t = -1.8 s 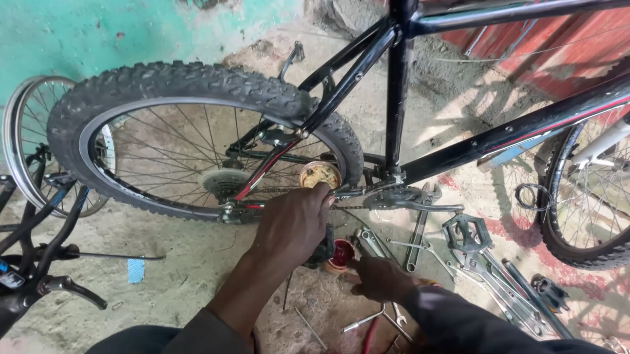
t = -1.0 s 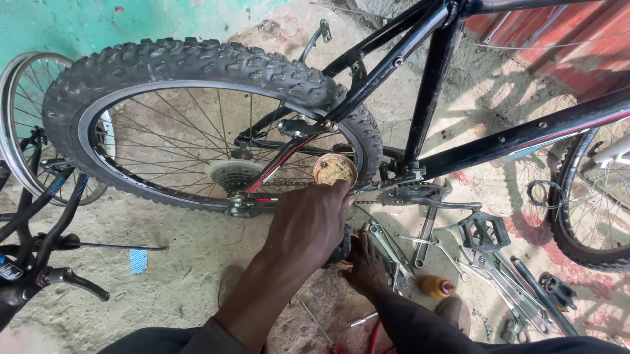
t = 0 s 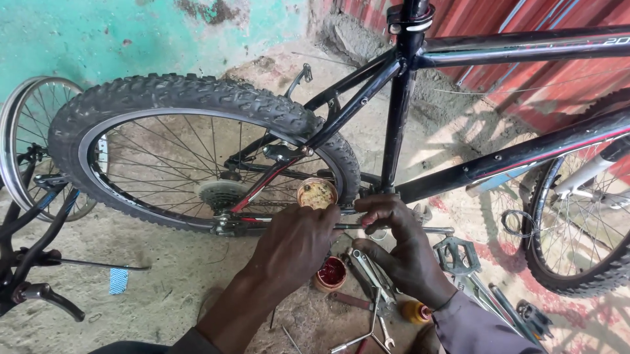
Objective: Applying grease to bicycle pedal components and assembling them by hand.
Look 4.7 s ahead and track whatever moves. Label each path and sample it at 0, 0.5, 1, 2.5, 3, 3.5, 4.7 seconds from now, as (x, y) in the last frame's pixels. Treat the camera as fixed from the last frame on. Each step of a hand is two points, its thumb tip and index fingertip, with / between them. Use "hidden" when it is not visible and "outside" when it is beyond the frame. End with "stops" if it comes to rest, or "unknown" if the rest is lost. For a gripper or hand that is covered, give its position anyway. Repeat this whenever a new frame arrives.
metal pedal spindle: (348, 226) (352, 230) (348, 227) (354, 231) (353, 232) (349, 226) (346, 211)
left hand: (336, 232)/(325, 224) (339, 234)/(331, 224) (335, 232)/(339, 219) (345, 238)/(341, 231) (338, 243)/(330, 236) (336, 233)/(337, 226) (333, 227)/(337, 222)
right hand: (352, 246)/(363, 223) (353, 241)/(362, 226) (353, 249)/(361, 227) (350, 241)/(355, 213) (355, 243)/(362, 211) (358, 242)/(364, 216) (363, 239)/(360, 218)

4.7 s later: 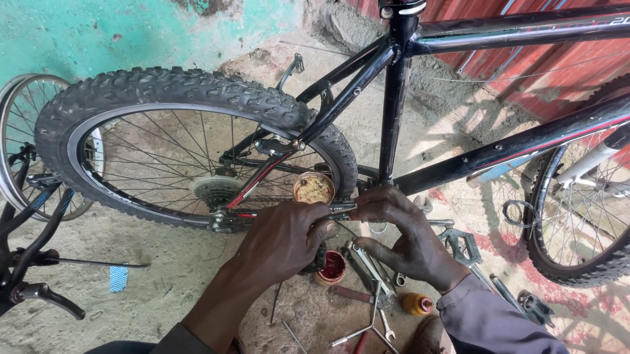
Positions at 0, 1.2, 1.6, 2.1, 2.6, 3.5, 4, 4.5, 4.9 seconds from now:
black plastic pedal body: (317, 260) hidden hidden hidden hidden (329, 285) (327, 302) (337, 305) (339, 306)
metal pedal spindle: (340, 208) (342, 220) (345, 219) (346, 217) (342, 217) (340, 199) (353, 223) stops
left hand: (326, 225)/(330, 220) (330, 224)/(328, 217) (329, 222)/(328, 216) (328, 221)/(323, 218) (328, 219)/(322, 217) (329, 214)/(338, 242) (347, 224)/(362, 252) stops
right hand: (355, 238)/(353, 216) (358, 241)/(355, 219) (362, 239)/(362, 214) (366, 235)/(370, 215) (362, 243)/(361, 216) (383, 238)/(371, 201) (386, 248)/(368, 191) (378, 253)/(363, 200) (376, 254)/(361, 202)

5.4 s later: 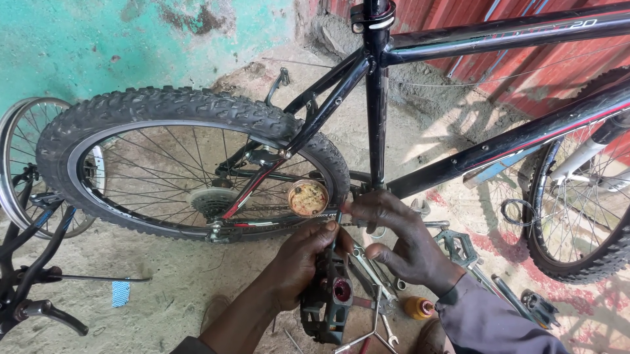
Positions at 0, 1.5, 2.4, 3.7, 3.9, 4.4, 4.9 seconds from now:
black plastic pedal body: (327, 298) (293, 294) (337, 294) (334, 228) (347, 226) (302, 191) (315, 203)
metal pedal spindle: (337, 222) (343, 218) (345, 227) (273, 208) (296, 212) hidden hidden
left hand: (332, 225)/(349, 248) (331, 219)/(350, 243) (339, 222)/(355, 242) (306, 204)/(311, 193) (344, 231)/(339, 219) (284, 187)/(297, 192) (328, 208)/(322, 195)
right hand: (365, 252)/(343, 210) (401, 248)/(353, 209) (391, 243)/(349, 210) (349, 242)/(366, 181) (362, 230)/(381, 170) (349, 244)/(345, 195) (352, 240)/(356, 189)

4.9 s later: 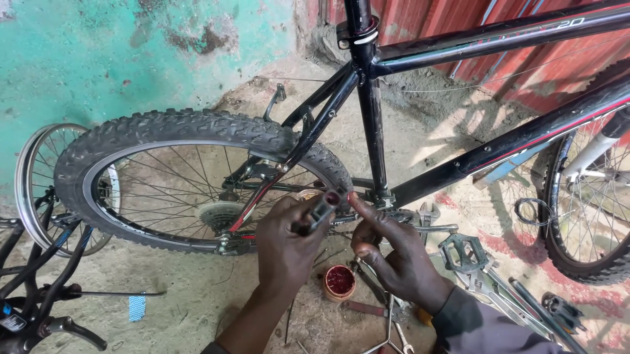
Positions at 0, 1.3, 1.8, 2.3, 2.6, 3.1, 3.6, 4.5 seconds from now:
black plastic pedal body: (317, 212) (326, 219) (324, 218) (286, 189) (286, 201) (314, 225) (314, 191) (276, 213)
metal pedal spindle: hidden (322, 242) (322, 240) (312, 225) (305, 215) (293, 199) (239, 195) hidden
left hand: (330, 216)/(323, 204) (323, 219)/(323, 203) (312, 219)/(318, 205) (286, 205)/(281, 190) (281, 215)/(273, 199) (311, 237)/(306, 221) (254, 178)/(281, 190) (276, 223)/(268, 224)
right hand: (353, 247)/(353, 197) (354, 252)/(351, 214) (356, 244)/(350, 222) (333, 236)/(329, 206) (323, 234)/(323, 200) (327, 239)/(323, 185) (325, 200)/(338, 151) (322, 237)/(320, 207)

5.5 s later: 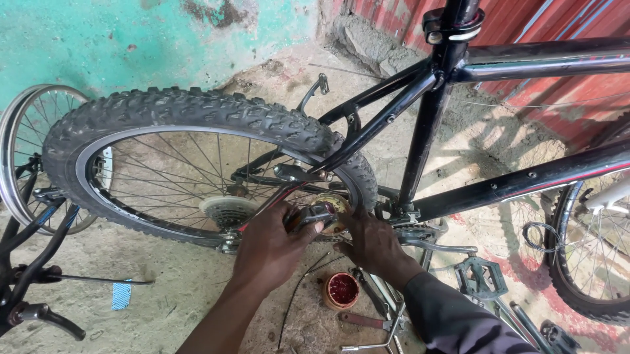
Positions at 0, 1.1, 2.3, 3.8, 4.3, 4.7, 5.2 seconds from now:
black plastic pedal body: (310, 216) (327, 235) (328, 241) (323, 233) (325, 230) (327, 232) (327, 236)
left hand: (312, 227)/(300, 227) (324, 253)/(313, 241) (327, 261)/(314, 247) (327, 250)/(316, 231) (333, 246)/(316, 237) (332, 247)/(315, 239) (330, 251)/(317, 238)
right hand: (337, 247)/(335, 219) (371, 252)/(354, 220) (363, 256)/(365, 242) (359, 277)/(353, 249) (346, 285)/(349, 230) (359, 269)/(359, 236) (352, 273)/(352, 241)

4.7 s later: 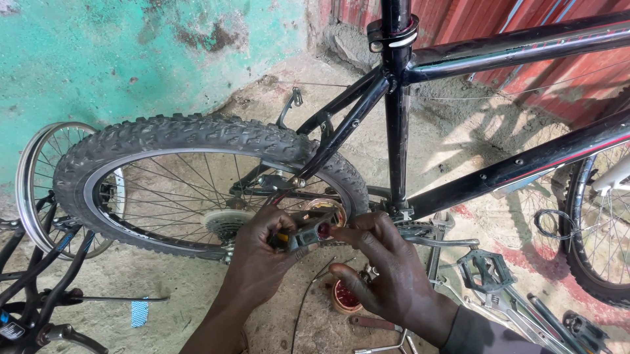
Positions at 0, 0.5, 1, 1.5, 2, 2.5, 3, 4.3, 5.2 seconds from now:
black plastic pedal body: (308, 234) (309, 238) (311, 238) (311, 239) (312, 239) (318, 242) (323, 229) (288, 227) (291, 229)
left hand: (315, 249)/(297, 242) (312, 253)/(298, 241) (313, 252)/(300, 241) (314, 254)/(301, 240) (316, 253)/(301, 244) (323, 260)/(306, 249) (324, 252)/(316, 227) (295, 239)/(282, 229) (293, 240)/(286, 241)
right hand: (332, 267)/(334, 236) (326, 271)/(326, 241) (328, 270)/(327, 243) (327, 271)/(326, 246) (330, 268)/(327, 245) (340, 249)/(342, 206) (346, 237)/(347, 186) (335, 250)/(340, 222) (343, 220)/(342, 218)

